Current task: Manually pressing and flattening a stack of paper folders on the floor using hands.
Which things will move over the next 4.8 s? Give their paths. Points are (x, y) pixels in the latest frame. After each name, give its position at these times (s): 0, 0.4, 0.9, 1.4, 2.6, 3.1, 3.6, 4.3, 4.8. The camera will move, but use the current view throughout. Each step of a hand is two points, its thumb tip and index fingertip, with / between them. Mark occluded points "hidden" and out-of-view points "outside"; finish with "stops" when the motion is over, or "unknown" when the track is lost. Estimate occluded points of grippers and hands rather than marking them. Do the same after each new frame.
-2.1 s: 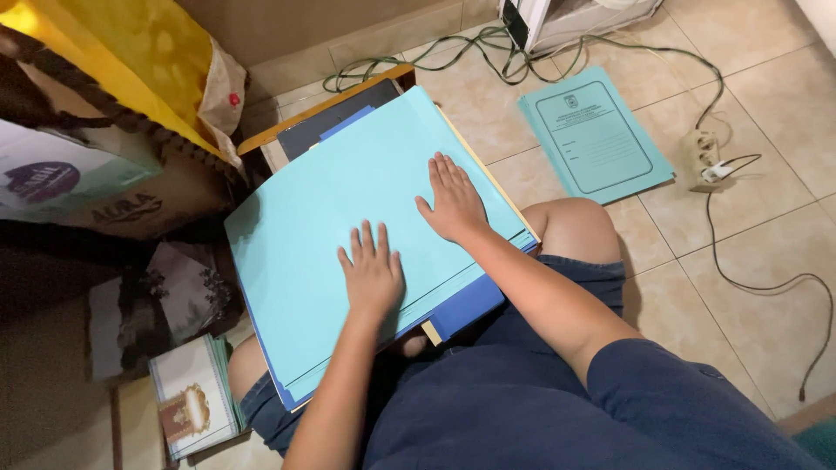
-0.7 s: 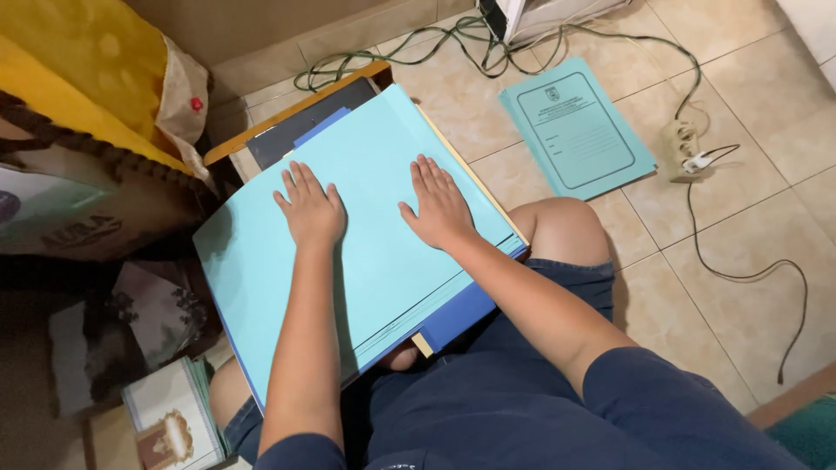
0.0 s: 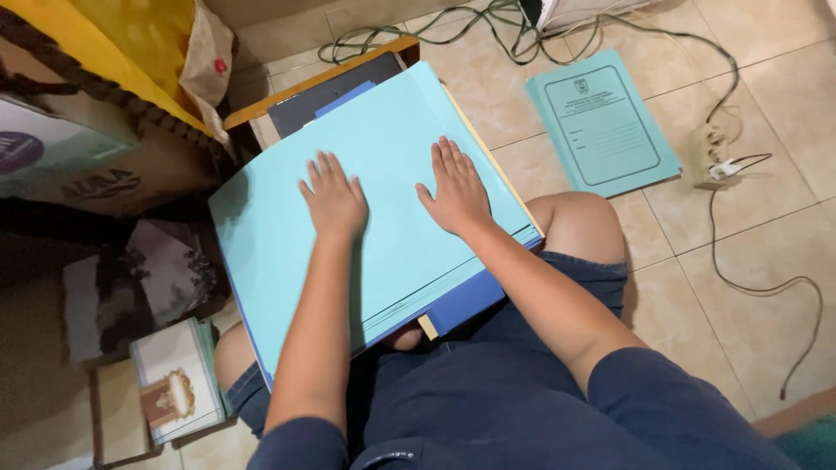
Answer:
left hand: (356, 181)/(331, 158) (343, 168)/(320, 148) (376, 228)/(359, 200) (356, 181)/(333, 159) (382, 248)/(365, 221) (328, 143)/(304, 129) (381, 239)/(362, 213) (348, 178)/(324, 156) (358, 197)/(338, 175)

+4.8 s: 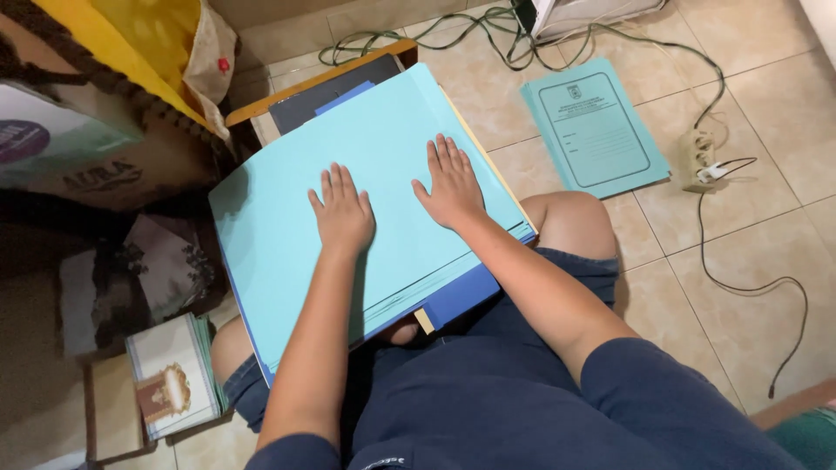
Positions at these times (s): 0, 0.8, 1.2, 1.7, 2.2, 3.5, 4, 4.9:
left hand: (363, 194)/(343, 172) (382, 236)/(366, 211) (334, 154)/(314, 136) (387, 252)/(369, 224) (352, 165)/(330, 145) (349, 202)/(329, 175) stops
right hand: (414, 181)/(431, 146) (416, 180)/(433, 146) (418, 179)/(435, 143) (415, 181)/(433, 146) (415, 185)/(432, 151) (427, 188)/(439, 149) (593, 175)/(592, 173) (585, 201)/(593, 181)

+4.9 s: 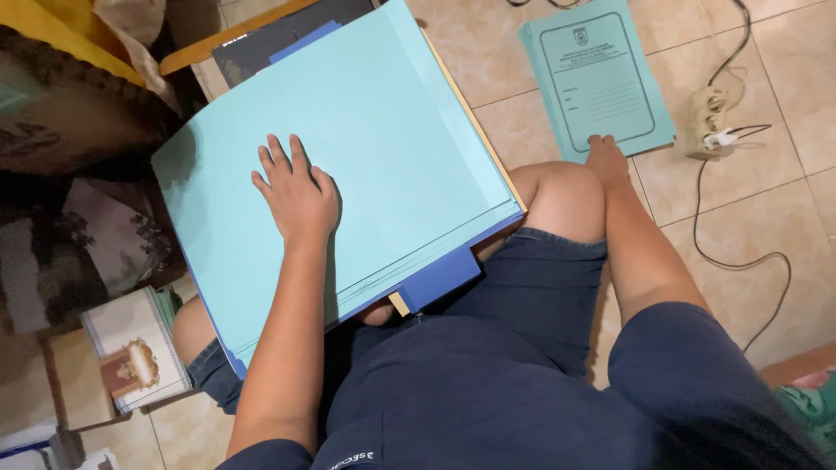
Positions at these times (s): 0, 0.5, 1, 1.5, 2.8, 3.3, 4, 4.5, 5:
teal paper folder with printed cover: (600, 81) (603, 74) (605, 77) (601, 78) (560, 119) (383, 160) (384, 167) (401, 172) (360, 156)
left hand: (315, 170)/(294, 139) (316, 169)/(295, 138) (317, 168)/(297, 138) (317, 170)/(297, 140) (321, 172)/(293, 144) (327, 163)/(302, 137) (326, 165)/(304, 138) (336, 170)/(332, 138) (327, 161)/(313, 137)
right hand: (583, 164)/(594, 140) (589, 164)/(596, 138) (593, 163)/(592, 166) (587, 162)/(586, 161) (599, 100)/(592, 78) (412, 269)/(400, 244) (500, 194)/(515, 182) (497, 199)/(519, 178) (486, 180)/(491, 165)

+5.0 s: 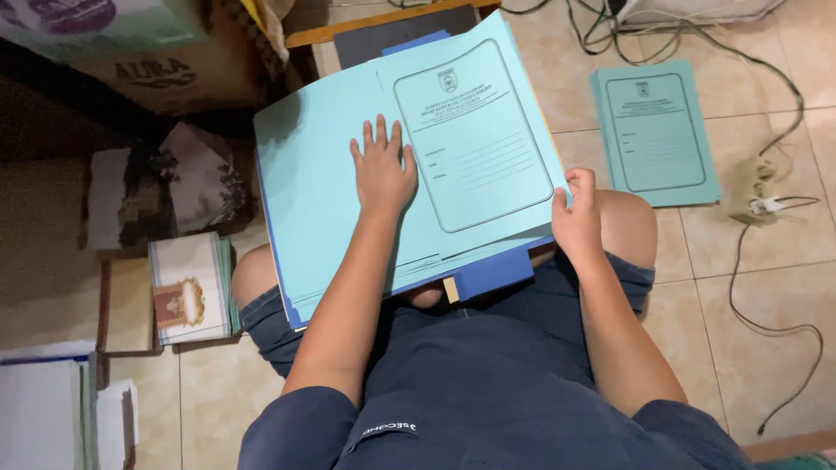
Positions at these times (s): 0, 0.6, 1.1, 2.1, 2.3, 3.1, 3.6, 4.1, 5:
teal paper folder with printed cover: (473, 136) (464, 135) (461, 134) (459, 139) (456, 139) (403, 169) (410, 171) (410, 174) (417, 176)
left hand: (409, 149)/(399, 126) (413, 149)/(395, 123) (411, 149)/(393, 121) (413, 156)/(393, 127) (411, 156)/(390, 127) (226, 179)/(251, 155) (405, 141)/(401, 118) (413, 182)/(401, 151) (410, 137)/(394, 110)
right hand: (559, 192)/(566, 178) (548, 186)/(549, 158) (543, 187)/(552, 157) (540, 194)/(536, 168) (553, 161)/(536, 148) (437, 182)/(424, 161) (451, 169)/(440, 159) (454, 169)/(442, 165) (460, 167)/(447, 166)

